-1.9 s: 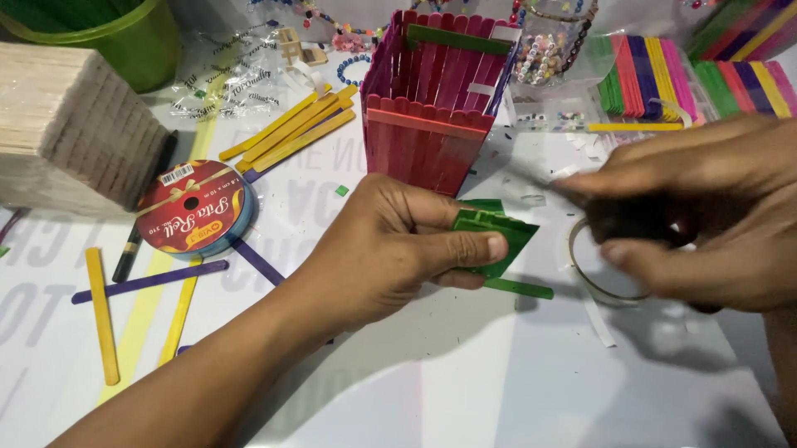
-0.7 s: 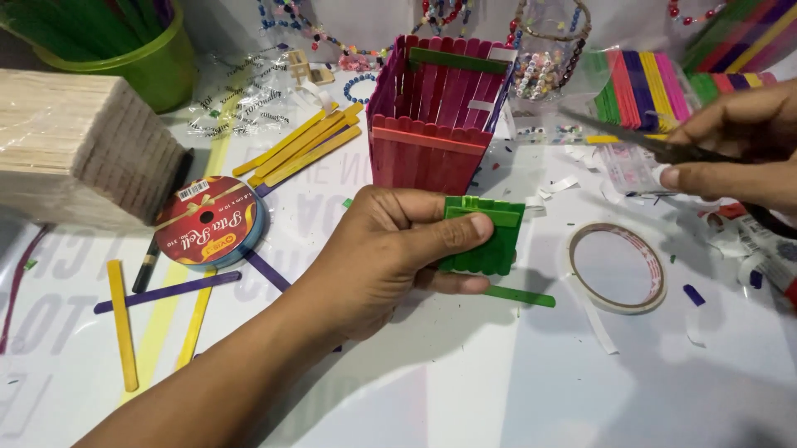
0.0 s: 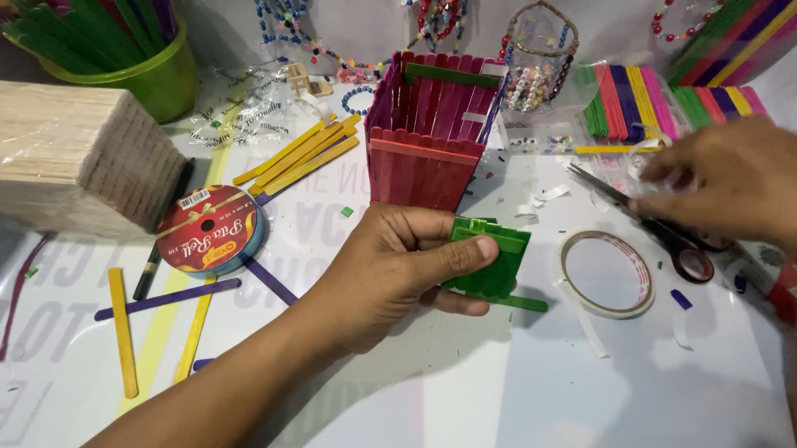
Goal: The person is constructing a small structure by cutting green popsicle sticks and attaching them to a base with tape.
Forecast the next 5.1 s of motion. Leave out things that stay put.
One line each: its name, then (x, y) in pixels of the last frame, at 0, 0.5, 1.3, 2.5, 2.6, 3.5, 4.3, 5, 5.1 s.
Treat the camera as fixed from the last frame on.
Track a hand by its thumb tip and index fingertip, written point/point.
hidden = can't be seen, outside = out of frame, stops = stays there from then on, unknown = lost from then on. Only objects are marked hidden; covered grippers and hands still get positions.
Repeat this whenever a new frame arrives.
small green popsicle-stick panel: (487, 259) (503, 256) (505, 266) (502, 217) (493, 222) (474, 243) (496, 272) (499, 277) (499, 278)
left hand: (490, 250)/(505, 248) (505, 257)/(521, 237) (503, 258)/(493, 284) (490, 246)/(468, 263) (497, 259)/(492, 256) (500, 263)/(508, 248) (520, 306)/(497, 316) (519, 303)/(482, 324) (520, 302)/(480, 326)
right hand: (622, 210)/(644, 182) (521, 257)/(525, 257) (511, 252)/(513, 254) (516, 268)/(511, 253) (518, 255)/(526, 249) (506, 265)/(509, 263) (486, 310)/(474, 220) (481, 332)/(479, 226) (480, 330)/(480, 228)

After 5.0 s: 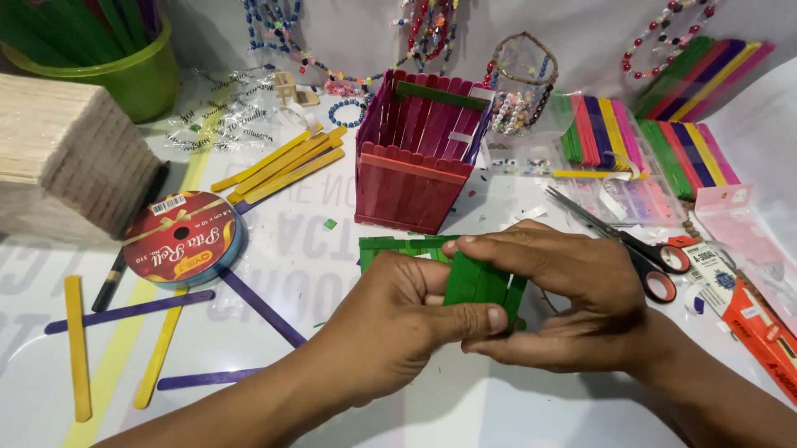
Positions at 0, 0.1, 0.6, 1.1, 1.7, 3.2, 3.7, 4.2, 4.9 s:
small green popsicle-stick panel: (483, 292) (484, 293) (476, 280) (462, 256) (461, 262) (454, 257) (459, 255) (474, 271) (477, 266)
left hand: (502, 318)/(466, 339) (502, 317)/(464, 340) (500, 307)/(505, 305) (487, 275)/(498, 266) (487, 280)/(495, 265) (489, 292)/(483, 284) (489, 289)/(500, 245) (496, 308)/(468, 317) (481, 277)/(471, 280)
right hand: (465, 346)/(466, 241) (463, 344)/(468, 243) (480, 377)/(468, 214) (489, 296)/(497, 283) (476, 284)/(492, 286) (520, 231)/(508, 238) (514, 245)/(498, 254) (496, 261)/(497, 264) (489, 269)/(493, 268)

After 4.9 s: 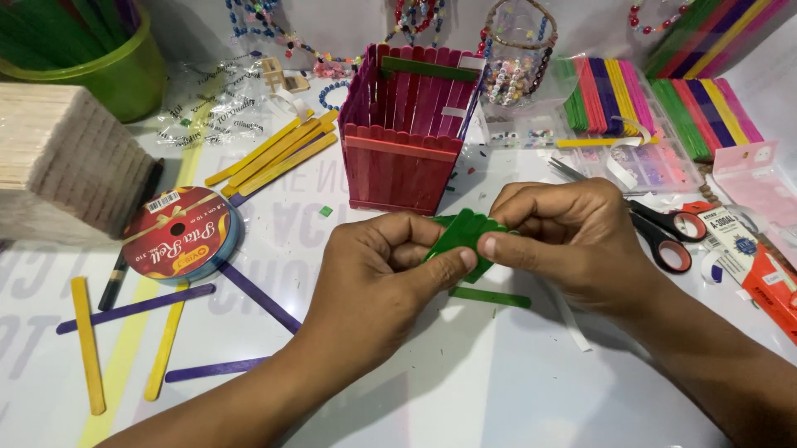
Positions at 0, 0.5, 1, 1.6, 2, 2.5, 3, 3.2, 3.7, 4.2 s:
small green popsicle-stick panel: (468, 245) (474, 250) (491, 255) (474, 240) (471, 242) (467, 237) (454, 231) (440, 220) (439, 214) (434, 221)
left hand: (472, 257)/(462, 260) (478, 267)/(470, 270) (477, 261)/(475, 271) (465, 249)/(464, 245) (463, 248)/(468, 247) (464, 246)/(465, 240) (465, 247)/(468, 232) (450, 225)/(454, 211) (466, 248)/(468, 223) (467, 251)/(471, 237)
right hand: (481, 248)/(485, 246) (478, 251)/(477, 242) (487, 248)/(498, 248) (488, 230)/(490, 234) (479, 236)/(481, 233) (485, 230)/(487, 224) (508, 220)/(488, 214) (482, 252)/(478, 239) (488, 240)/(486, 239) (483, 245)/(485, 250)

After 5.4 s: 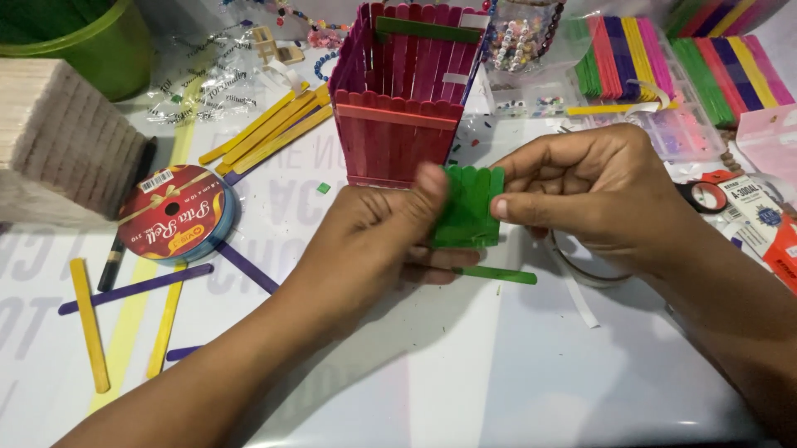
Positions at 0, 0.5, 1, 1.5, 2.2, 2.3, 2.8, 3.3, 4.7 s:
small green popsicle-stick panel: (464, 207) (467, 204) (469, 206) (475, 200) (481, 204) (481, 195) (417, 304) (420, 267) (447, 319)
left hand: (436, 174)/(479, 220) (470, 237)/(478, 213) (471, 229)/(471, 222) (478, 228)/(459, 248) (484, 231)/(441, 262) (487, 230)/(450, 256) (398, 317)/(370, 327) (394, 290)/(359, 286) (397, 287)/(391, 280)
right hand: (493, 212)/(489, 184) (499, 204)/(489, 189) (479, 239)/(475, 181) (477, 230)/(493, 198) (472, 227)/(482, 191) (478, 228)/(471, 158) (540, 146)/(524, 112) (516, 170)/(504, 144) (446, 333)/(438, 321)

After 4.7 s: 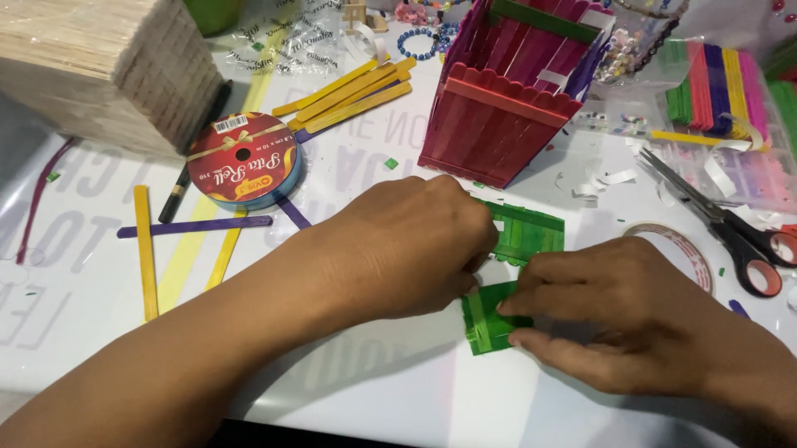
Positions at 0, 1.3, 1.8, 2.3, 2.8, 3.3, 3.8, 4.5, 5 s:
small green popsicle-stick panel: (498, 317) (500, 316) (500, 316) (500, 316) (500, 316) (500, 316) (500, 316) (500, 316) (494, 335)
single green popsicle stick: (565, 281) (565, 281) (565, 281) (565, 281) (565, 281) (565, 281) (584, 290) (629, 240) (594, 307)
left hand: (457, 275)/(451, 268) (459, 323)/(458, 331) (462, 325)/(454, 331) (544, 123)/(540, 122) outside outside (539, 134)/(448, 187) (512, 280)/(493, 256) (489, 321)/(487, 318)
right hand: (511, 330)/(504, 316) (661, 194)/(664, 182) (689, 156)/(704, 140) outside (686, 160)/(683, 139) (605, 314)/(621, 312) (638, 301)/(644, 314) (670, 250)/(641, 243) (632, 274)/(610, 283)

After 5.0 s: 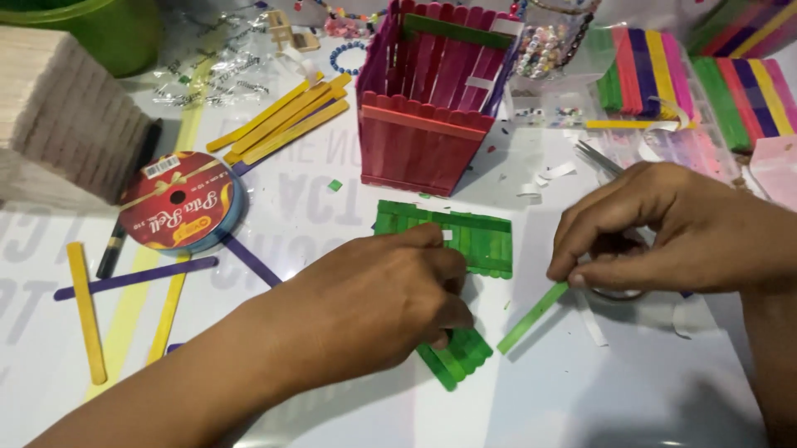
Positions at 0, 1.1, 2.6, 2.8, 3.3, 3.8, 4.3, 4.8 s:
single green popsicle stick: (533, 316) (477, 351) (466, 357) stops
left hand: (444, 337)/(441, 334) (437, 360)/(446, 329) (450, 332)/(433, 342) (445, 334)/(436, 342) (451, 328)/(435, 344) (452, 336)/(428, 342) (439, 325)/(425, 343) (439, 327)/(424, 346)
right hand: (569, 276)/(552, 286) (502, 339)/(488, 322) (480, 345)/(491, 353) (477, 343)/(479, 355) (469, 347)/(471, 353) (478, 344)/(474, 349) (482, 344)/(486, 353) (487, 342)/(493, 359)

